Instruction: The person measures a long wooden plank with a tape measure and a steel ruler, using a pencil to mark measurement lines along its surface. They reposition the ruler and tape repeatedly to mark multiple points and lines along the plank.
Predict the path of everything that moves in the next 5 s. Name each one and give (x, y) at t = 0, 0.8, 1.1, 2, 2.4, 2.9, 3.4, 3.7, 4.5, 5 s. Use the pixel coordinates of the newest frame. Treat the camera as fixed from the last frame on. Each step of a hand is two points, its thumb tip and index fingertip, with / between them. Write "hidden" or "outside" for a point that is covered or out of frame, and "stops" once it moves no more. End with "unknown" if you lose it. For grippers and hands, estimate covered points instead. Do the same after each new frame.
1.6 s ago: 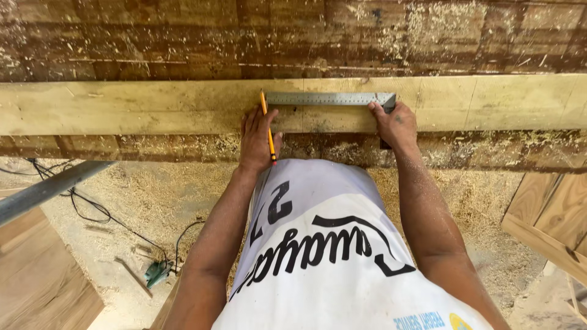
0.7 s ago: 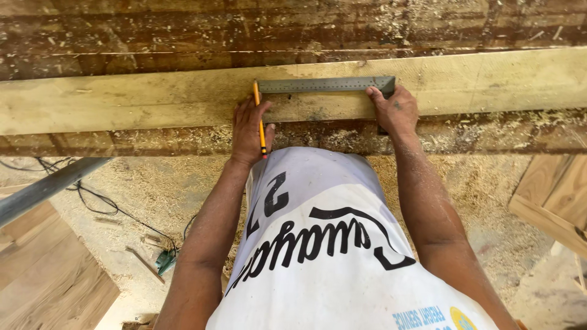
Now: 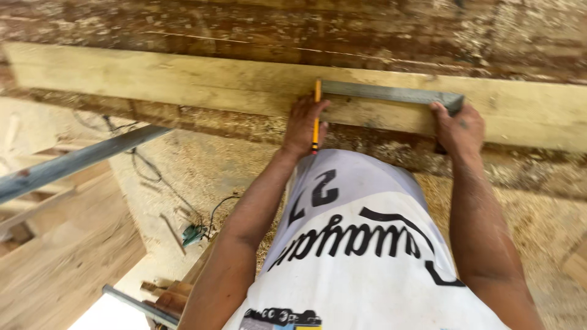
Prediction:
yellow pencil with pink eraser: (316, 116) (319, 113) (317, 115) (316, 115) (295, 112) (296, 109) (297, 108) stops
left hand: (326, 129)/(328, 105) (328, 120)/(331, 97) (326, 123)/(327, 98) (323, 123)/(325, 98) (310, 99)/(311, 95) (310, 97)/(312, 92) (311, 97)/(313, 91) (312, 97)/(314, 91) (311, 97)/(313, 91) (315, 93)/(316, 93)

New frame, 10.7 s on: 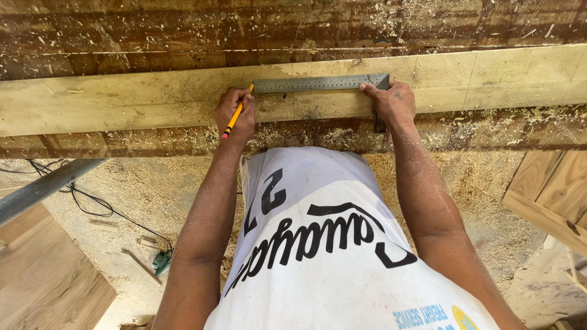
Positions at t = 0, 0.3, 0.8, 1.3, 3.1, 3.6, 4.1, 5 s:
steel try square ruler: (332, 82) (332, 83) (335, 80) (337, 77) hidden hidden (340, 100) (328, 89)
yellow pencil with pink eraser: (238, 112) (235, 108) (303, 81) (307, 76) (310, 107) (320, 96) (321, 137) (183, 144)
left hand: (246, 95)/(248, 93) (245, 93)/(248, 92) (329, 70)/(325, 72) (331, 64)/(329, 67) (325, 96)/(323, 80) (331, 86)/(331, 63) (332, 125)/(331, 117) (191, 131)/(184, 117)

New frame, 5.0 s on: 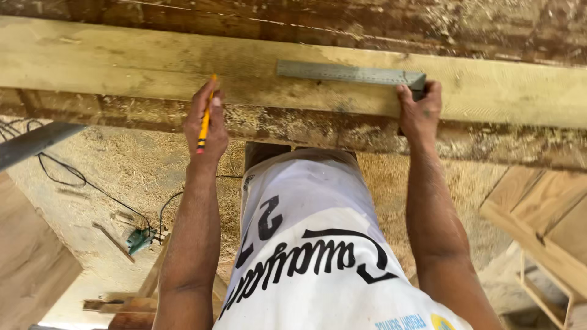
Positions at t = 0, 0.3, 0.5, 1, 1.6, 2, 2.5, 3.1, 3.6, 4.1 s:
steel try square ruler: (364, 75) (359, 77) (359, 77) (360, 79) (367, 78) (368, 79) (365, 80) (370, 78) (372, 76) (294, 84)
yellow pencil with pink eraser: (207, 115) (269, 96) (272, 96) (274, 91) (278, 95) (281, 96) (260, 102) (270, 99) (250, 109) (214, 117)
left hand: (217, 101)/(211, 83) (278, 99)/(278, 76) (280, 98)/(281, 75) (282, 95)/(283, 69) (286, 101)/(288, 74) (289, 103)/(290, 77) (277, 88)/(272, 76) (283, 84)/(282, 74) (262, 90)/(262, 82) (223, 99)/(222, 88)
right hand: (403, 87)/(417, 87) (395, 88)/(411, 92) (390, 86)/(408, 91) (391, 88)/(410, 96) (395, 87)/(417, 94) (395, 88)/(422, 94) (395, 88)/(422, 94) (393, 82)/(426, 89) (401, 81)/(424, 86) (297, 47)/(298, 14)

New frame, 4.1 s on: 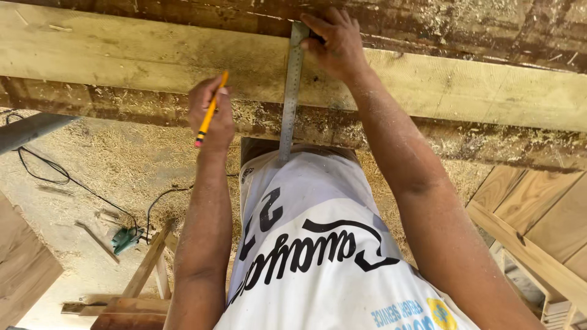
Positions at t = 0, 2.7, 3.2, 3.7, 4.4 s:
steel try square ruler: (293, 78) outside outside outside (307, 73)
yellow pencil with pink eraser: (212, 108) hidden hidden (126, 35) (138, 50)
yellow and black tape measure: hidden hidden (297, 75) outside outside
right hand: (297, 40)/(298, 6) (397, 126)/(381, 114) (379, 54)/(356, 67) outside (350, 74)/(349, 82)

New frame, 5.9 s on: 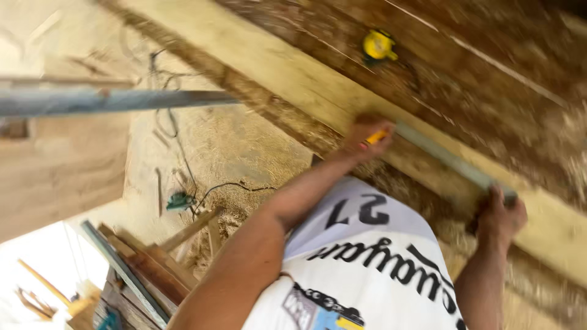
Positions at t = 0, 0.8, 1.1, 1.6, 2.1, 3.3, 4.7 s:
steel try square ruler: (463, 168) (516, 96) (480, 93) stops
yellow pencil with pink eraser: (376, 138) (376, 65) (340, 144) (311, 164) (304, 106) (162, 21) (148, 24)
yellow and black tape measure: (378, 46) (387, 51) (362, 169) (340, 175) (331, 134) (333, 130) (405, 157)
left hand: (396, 131)/(397, 125) (397, 74)/(405, 27) (373, 150)/(374, 153) (327, 167)/(329, 162) (314, 118)/(322, 117) (172, 15)/(173, 13) (156, 4)/outside
right hand: (494, 186)/(495, 193) (493, 131)/(524, 131) (348, 175)/(385, 139) (350, 186)/(336, 162) (322, 143)/(327, 122) (323, 134)/(339, 126) (395, 137)/(406, 146)

